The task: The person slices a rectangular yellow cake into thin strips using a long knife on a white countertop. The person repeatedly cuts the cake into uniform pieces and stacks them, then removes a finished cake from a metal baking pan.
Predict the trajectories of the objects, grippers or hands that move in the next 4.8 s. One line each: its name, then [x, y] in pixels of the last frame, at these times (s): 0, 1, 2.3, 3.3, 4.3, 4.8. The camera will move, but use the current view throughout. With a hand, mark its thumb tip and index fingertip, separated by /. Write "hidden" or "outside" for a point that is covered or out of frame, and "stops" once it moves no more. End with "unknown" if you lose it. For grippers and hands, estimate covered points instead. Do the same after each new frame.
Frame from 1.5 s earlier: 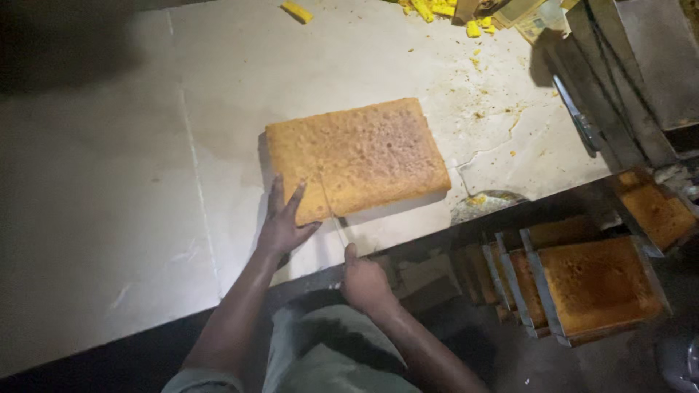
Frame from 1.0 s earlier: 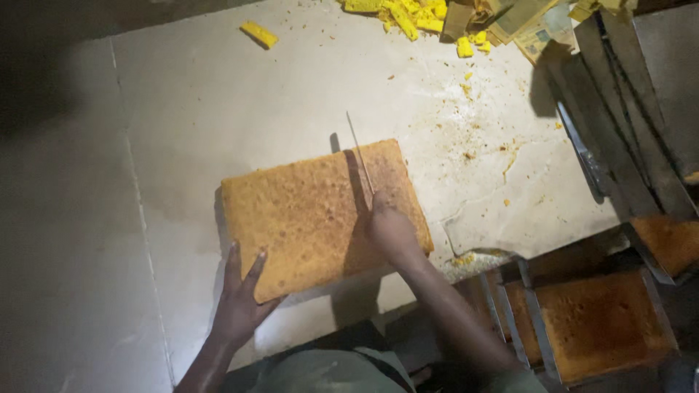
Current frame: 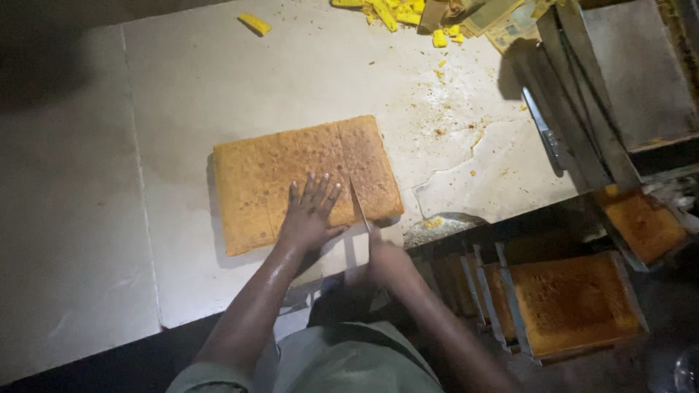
long knife: [360, 210] [438, 177] [347, 211] [371, 208] [259, 134] [270, 159]
golden cake strip: [242, 196] [356, 115] [284, 227] [284, 227] [242, 179] [245, 170]
golden cake strip: [287, 186] [392, 101] [400, 111] stops
golden cake strip: [330, 177] [430, 94] [440, 98] stops
golden cake strip: [370, 168] [463, 85] [479, 82] stops
left hand: [345, 231]/[338, 184] [386, 152]/[380, 111] [343, 218]/[330, 191] [352, 232]/[350, 221] [259, 154]/[252, 131] [262, 147]/[247, 120]
right hand: [375, 259]/[379, 237] [407, 222]/[415, 224] [353, 285]/[366, 252] [376, 273]/[384, 259] [271, 189]/[282, 178] [282, 207]/[286, 196]

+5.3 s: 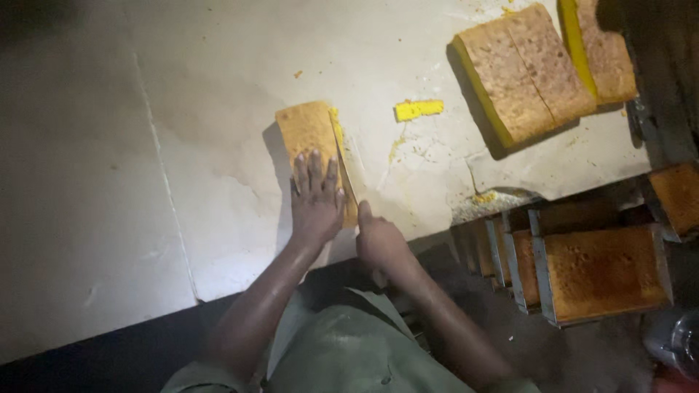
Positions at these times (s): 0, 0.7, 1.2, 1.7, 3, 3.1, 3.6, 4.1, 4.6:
long knife: [348, 181] [375, 195] [357, 200] [416, 92] [391, 243] [378, 216] [391, 246] [382, 225] [358, 186]
golden cake strip: [315, 166] [315, 166] [226, 83] [261, 132] [306, 262] stops
long thin cake trimming: [345, 153] [345, 153] [374, 188] hidden hidden hidden hidden hidden hidden
left hand: [341, 193]/[330, 158] [349, 245]/[353, 216] [271, 128]/[246, 90] [315, 151]/[283, 97] [372, 222]/[357, 194] [372, 221]/[358, 193] [371, 219]/[354, 187] stops
right hand: [364, 234]/[368, 208] [384, 259]/[387, 252] [409, 196]/[411, 189] [416, 151]/[430, 141] [406, 301]/[410, 276] [400, 289]/[403, 252] [410, 318]/[409, 274] [405, 298]/[407, 265] [374, 261]/[387, 226]

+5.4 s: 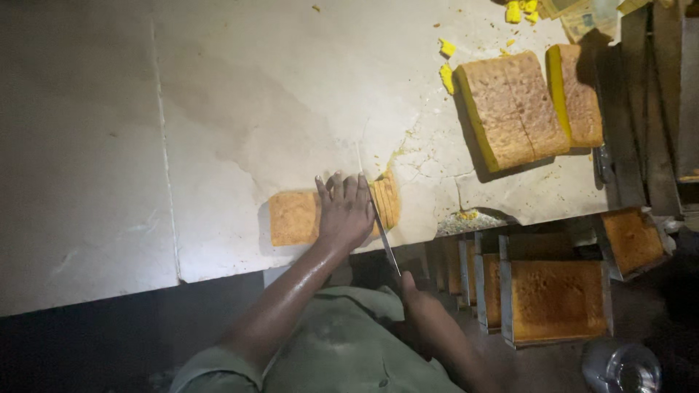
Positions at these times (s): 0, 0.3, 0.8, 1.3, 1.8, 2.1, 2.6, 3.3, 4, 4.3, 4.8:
long knife: [384, 235] [367, 182] [369, 196] [371, 214] [377, 238] [361, 180] [361, 196] [356, 184] [346, 175] [358, 215] [368, 237]
left hand: [368, 206]/[358, 177] [367, 203]/[355, 175] [364, 205]/[354, 175] [363, 207]/[352, 177] [360, 207]/[349, 177] [359, 205]/[350, 174] [358, 207]/[346, 177] [356, 206]/[343, 177] stops
right hand: [385, 303]/[396, 267] [371, 256]/[386, 221] [378, 269]/[386, 237] [384, 286]/[387, 257] [381, 310]/[391, 269] [364, 251]/[378, 221] [370, 270]/[380, 234] [361, 258]/[372, 228] [355, 253]/[365, 223] [370, 280]/[384, 259] [370, 300]/[379, 270]

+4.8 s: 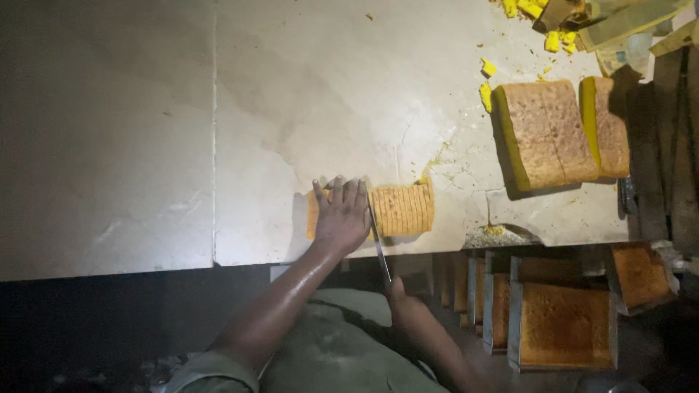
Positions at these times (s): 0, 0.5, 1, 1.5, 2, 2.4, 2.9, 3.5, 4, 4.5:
long knife: [379, 242] [373, 189] [361, 193] [364, 213] [369, 237] [357, 186] [353, 180] [350, 183] [352, 197] [351, 219]
left hand: [367, 211]/[359, 181] [368, 210]/[362, 182] [360, 212]/[351, 183] [360, 217]/[350, 186] [359, 214]/[350, 182] [358, 215]/[348, 183] [355, 210]/[345, 181] [350, 211]/[342, 181] stops
right hand: [376, 306]/[386, 276] [361, 265]/[379, 234] [366, 263]/[377, 231] [367, 284]/[381, 260] [379, 284]/[377, 287] [352, 263]/[372, 232] [354, 252]/[364, 225] [352, 252]/[361, 223] [358, 275]/[372, 240] [359, 290]/[367, 251]

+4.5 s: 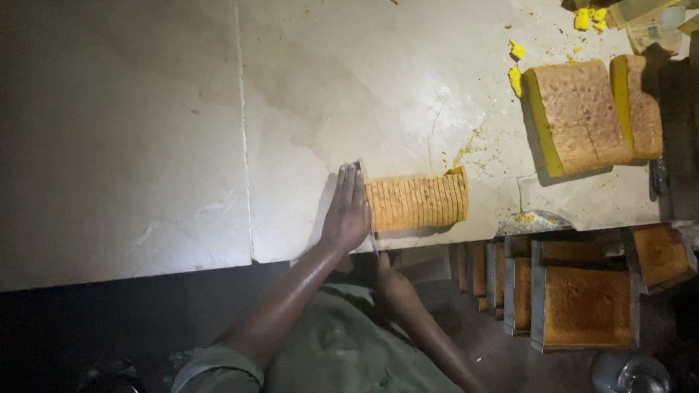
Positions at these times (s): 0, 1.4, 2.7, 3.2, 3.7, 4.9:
long knife: [369, 213] [357, 181] [356, 204] [353, 166] [375, 191] [182, 142]
golden cake strip: [405, 203] [405, 203] [405, 203] [405, 203] [411, 211] [108, 237]
brown-crusted cake end slice: hidden hidden hidden [333, 190] [249, 165] hidden
left hand: [365, 204]/[356, 172] [355, 203]/[350, 173] [351, 205]/[344, 174] [343, 197]/[329, 173] [292, 161]/[265, 142] [129, 257]/[56, 246]
right hand: [378, 285]/[386, 246] [359, 256]/[373, 223] [350, 280]/[368, 241] [362, 242]/[370, 225] [413, 244]/[413, 220] [230, 221]/[231, 188]

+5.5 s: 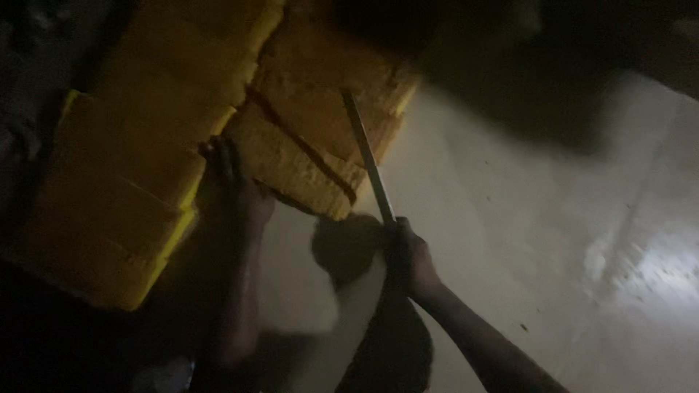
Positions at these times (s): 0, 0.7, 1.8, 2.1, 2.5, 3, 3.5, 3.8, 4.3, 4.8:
long knife: [370, 162] outside outside outside outside outside outside outside outside outside
left hand: [262, 167]/[224, 142] [431, 285]/[420, 250] outside outside [658, 378]/[661, 342] outside outside outside outside outside
right hand: [381, 250]/[385, 225] outside outside outside outside outside outside outside outside outside

